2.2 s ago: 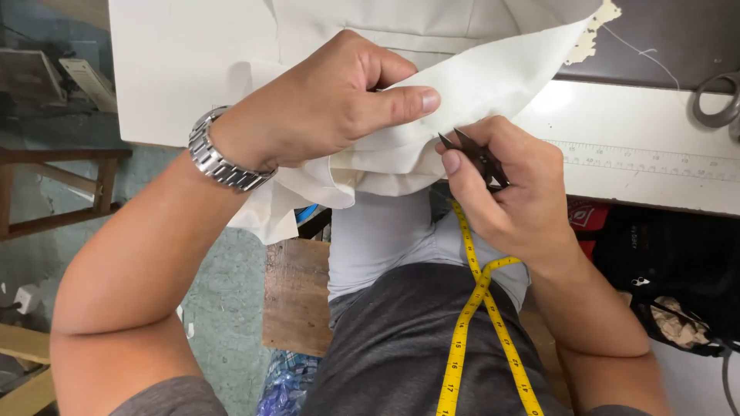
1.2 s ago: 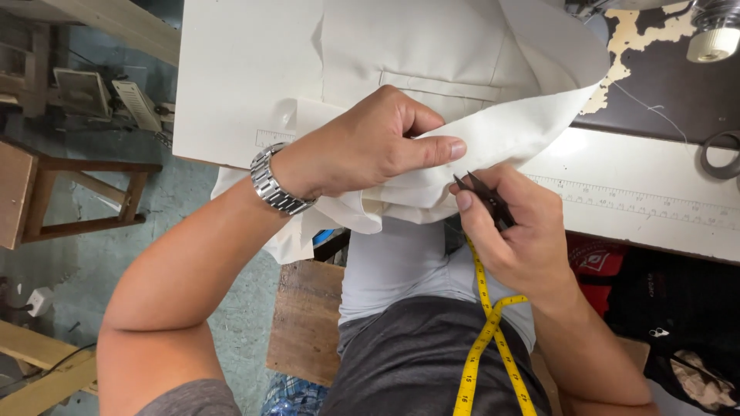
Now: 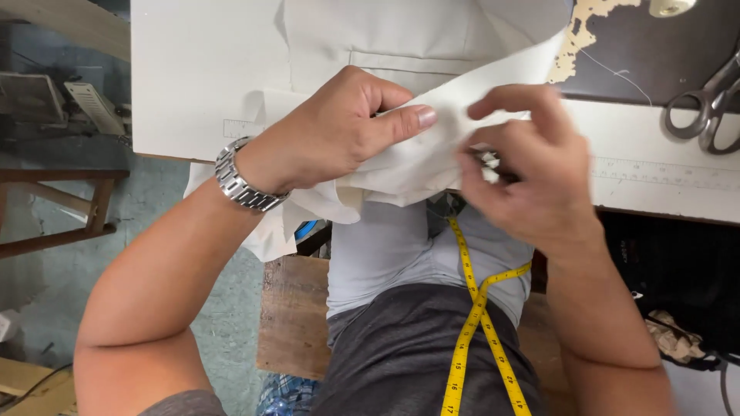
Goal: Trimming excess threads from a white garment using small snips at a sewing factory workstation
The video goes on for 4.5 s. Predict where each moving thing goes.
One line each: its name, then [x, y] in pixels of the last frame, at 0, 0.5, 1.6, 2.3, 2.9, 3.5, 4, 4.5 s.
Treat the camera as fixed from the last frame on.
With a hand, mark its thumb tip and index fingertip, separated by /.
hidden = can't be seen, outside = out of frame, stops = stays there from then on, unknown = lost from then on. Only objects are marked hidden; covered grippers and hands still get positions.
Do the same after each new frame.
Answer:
white garment: [410, 69] [393, 79] [306, 1] [367, 0] [350, 14] [401, 68] [398, 76] [404, 56]
small black thread snips: [490, 164] [470, 178] outside [484, 138] [568, 119] [502, 150] [489, 166] [490, 165]
left hand: [435, 115]/[400, 157] [436, 110]/[363, 138] outside [400, 71]/[398, 60] [416, 96]/[411, 73] [439, 143]/[439, 133] [443, 154]/[437, 142] [445, 161]/[428, 124]
right hand: [465, 149]/[474, 153] [419, 172]/[433, 139] outside [463, 125]/[467, 101] [515, 135]/[518, 93] [488, 150]/[469, 153] [470, 156]/[468, 172] [471, 153]/[458, 164]

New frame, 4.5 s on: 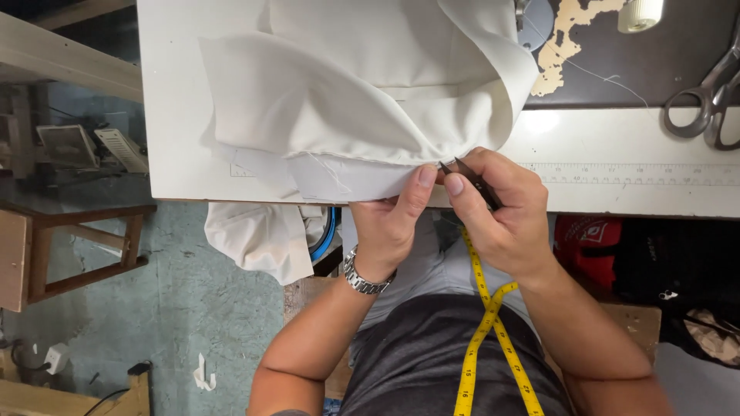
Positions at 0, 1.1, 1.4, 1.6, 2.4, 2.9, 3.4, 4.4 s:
white garment: [382, 87] [370, 89] [369, 90] [368, 90] [341, 60] [349, 104] [357, 94] [351, 87]
small black thread snips: [474, 183] [467, 179] [470, 177] [470, 173] [490, 148] [617, 167] [491, 186] [482, 182]
left hand: [434, 179]/[414, 145] [428, 166]/[422, 147] [430, 164]/[423, 139] [430, 165]/[419, 137] [421, 153]/[428, 147] [396, 158]/[387, 121] [398, 159]/[392, 135] [401, 165]/[400, 148]
right hand: [453, 172]/[443, 183] [449, 168]/[439, 175] [450, 165]/[439, 174] [452, 162]/[439, 171] [466, 134]/[466, 141] [546, 143]/[567, 170] [437, 147]/[452, 152] [458, 160]/[456, 158]

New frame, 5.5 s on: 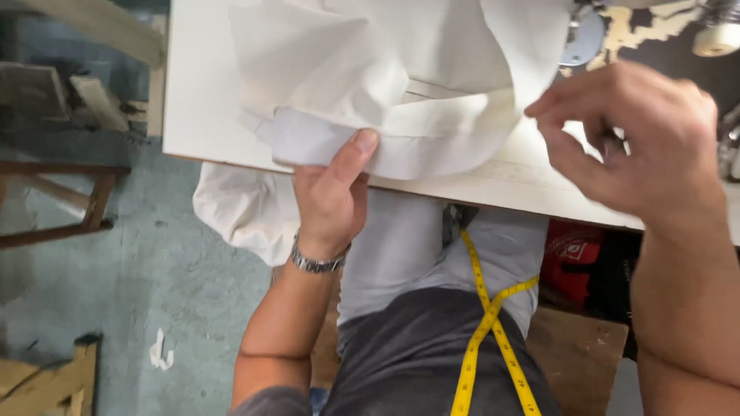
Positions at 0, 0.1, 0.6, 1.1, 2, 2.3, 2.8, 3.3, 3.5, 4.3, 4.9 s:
white garment: [399, 81] [393, 64] [417, 14] [433, 41] [443, 80] [444, 80] [449, 89] [450, 83] [447, 84] [435, 74] [425, 58]
small black thread snips: [613, 144] [551, 146] [565, 94] [542, 96] [490, 170] [494, 173] [492, 173] [496, 171] [496, 173] [490, 164] [506, 184]
left hand: [375, 127]/[359, 83] [366, 119]/[354, 77] [436, 103]/[426, 90] [454, 137]/[431, 146] [458, 128]/[419, 147] [460, 129]/[409, 133] [466, 131]/[399, 125] [468, 131]/[401, 125] [470, 132]/[400, 121] [468, 122]/[408, 134] [465, 120]/[395, 127]
right hand: [533, 120]/[534, 106] [505, 134]/[499, 109] [549, 83]/[558, 58] [531, 98]/[519, 93] [469, 166]/[467, 158] [469, 166]/[466, 160] [471, 166]/[470, 163] [473, 165]/[473, 163] [473, 166]/[474, 163] [482, 146]/[482, 147] [473, 155]/[482, 145]

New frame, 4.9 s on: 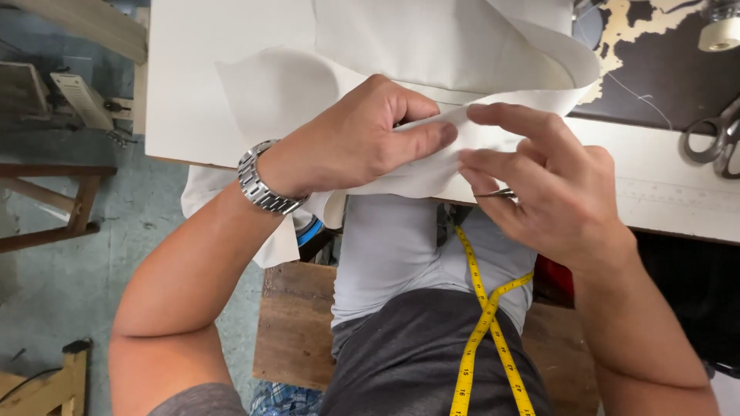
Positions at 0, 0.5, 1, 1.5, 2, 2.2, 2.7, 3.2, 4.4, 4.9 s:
white garment: [416, 69] [419, 65] [420, 13] [416, 13] outside [411, 7] [401, 12] [394, 24] [390, 51] [396, 64]
small black thread snips: [501, 194] [596, 163] [498, 86] [485, 151] [508, 115] [535, 125] [583, 168] [526, 134] [489, 144] [483, 145]
left hand: [458, 131]/[388, 140] [425, 138]/[364, 149] [363, 75]/[390, 47] [410, 95]/[411, 65] [429, 82]/[396, 40] [441, 92]/[421, 63] [430, 90]/[415, 67] [454, 116]/[454, 102] [433, 131]/[416, 94] [445, 142]/[434, 118]
right hand: [466, 165]/[475, 155] [548, 143]/[547, 144] [507, 51]/[509, 61] [482, 125]/[483, 123] [481, 124]/[482, 94] [488, 148]/[501, 116] [552, 148]/[525, 143] [522, 119]/[502, 125] [470, 139]/[453, 142] [469, 141]/[451, 149]

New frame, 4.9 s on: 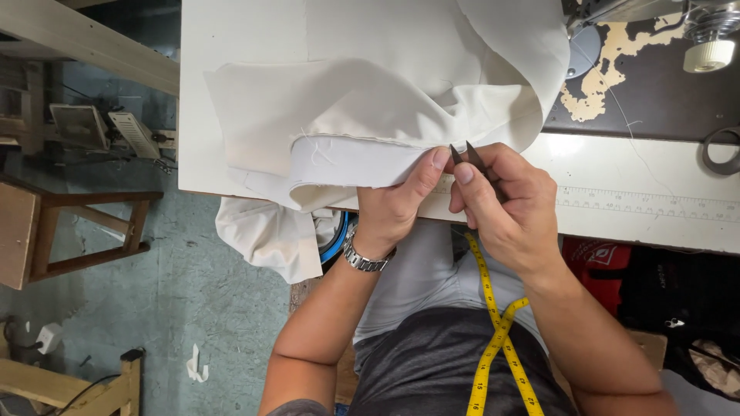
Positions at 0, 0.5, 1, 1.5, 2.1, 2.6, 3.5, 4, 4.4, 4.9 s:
white garment: [393, 98] [398, 101] [393, 102] [381, 105] [370, 88] [411, 84] [431, 125] [433, 131] [423, 107] [421, 116]
small black thread snips: [480, 171] [480, 174] [540, 159] [562, 158] [504, 134] [602, 165] [479, 197] [485, 194] [491, 204] [524, 211]
left hand: [447, 166]/[435, 143] [448, 165]/[440, 141] [442, 156]/[440, 138] [449, 163]/[445, 154] [399, 211]/[382, 162] [431, 148]/[383, 152] [442, 162]/[413, 171] [444, 164]/[423, 172] [450, 167]/[421, 177] [449, 169]/[424, 179]
right hand: [465, 168]/[450, 175] [465, 171]/[451, 175] [478, 156]/[494, 129] [511, 157]/[520, 162] [496, 145]/[482, 117] [550, 146]/[551, 139] [448, 191]/[457, 197] [457, 184]/[463, 192] [460, 193]/[468, 201] [472, 189]/[486, 187]

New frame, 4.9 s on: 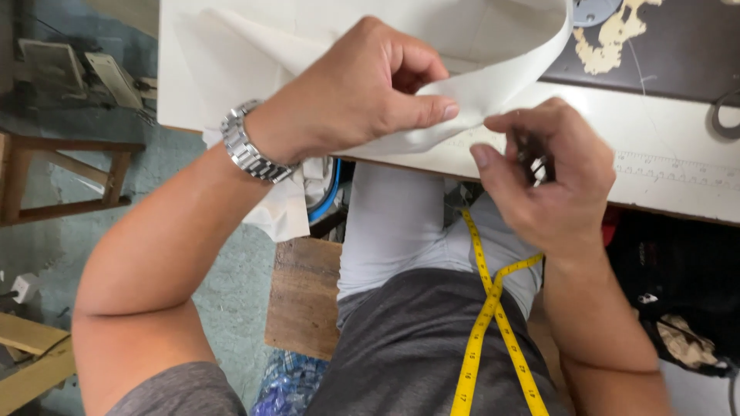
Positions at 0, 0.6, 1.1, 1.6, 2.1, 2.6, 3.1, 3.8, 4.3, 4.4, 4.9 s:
white garment: [434, 46] [444, 73] [447, 70] [430, 32] [396, 17] outside [361, 40] [367, 68] [368, 73] stops
small black thread snips: [533, 162] [581, 148] [470, 129] [478, 149] [486, 167] [479, 54] [611, 179] [492, 148] [499, 153] [499, 153] [504, 147]
left hand: [458, 111]/[431, 121] [449, 104]/[459, 84] [457, 100]/[471, 80] [460, 112]/[468, 92] [433, 118]/[447, 106] [363, 142]/[397, 119] [454, 126]/[463, 100] [450, 132]/[447, 153] [460, 137]/[461, 144] [460, 138]/[462, 139] [461, 138]/[458, 150]
right hand: [480, 136]/[495, 134] [529, 116]/[538, 114] [475, 121]/[476, 117] [472, 147]/[500, 97] [483, 157]/[483, 138] [469, 49]/[481, 53] [562, 162]/[553, 130] [474, 141]/[482, 145] [482, 143]/[486, 147] [482, 143]/[486, 147] [490, 139]/[495, 147]

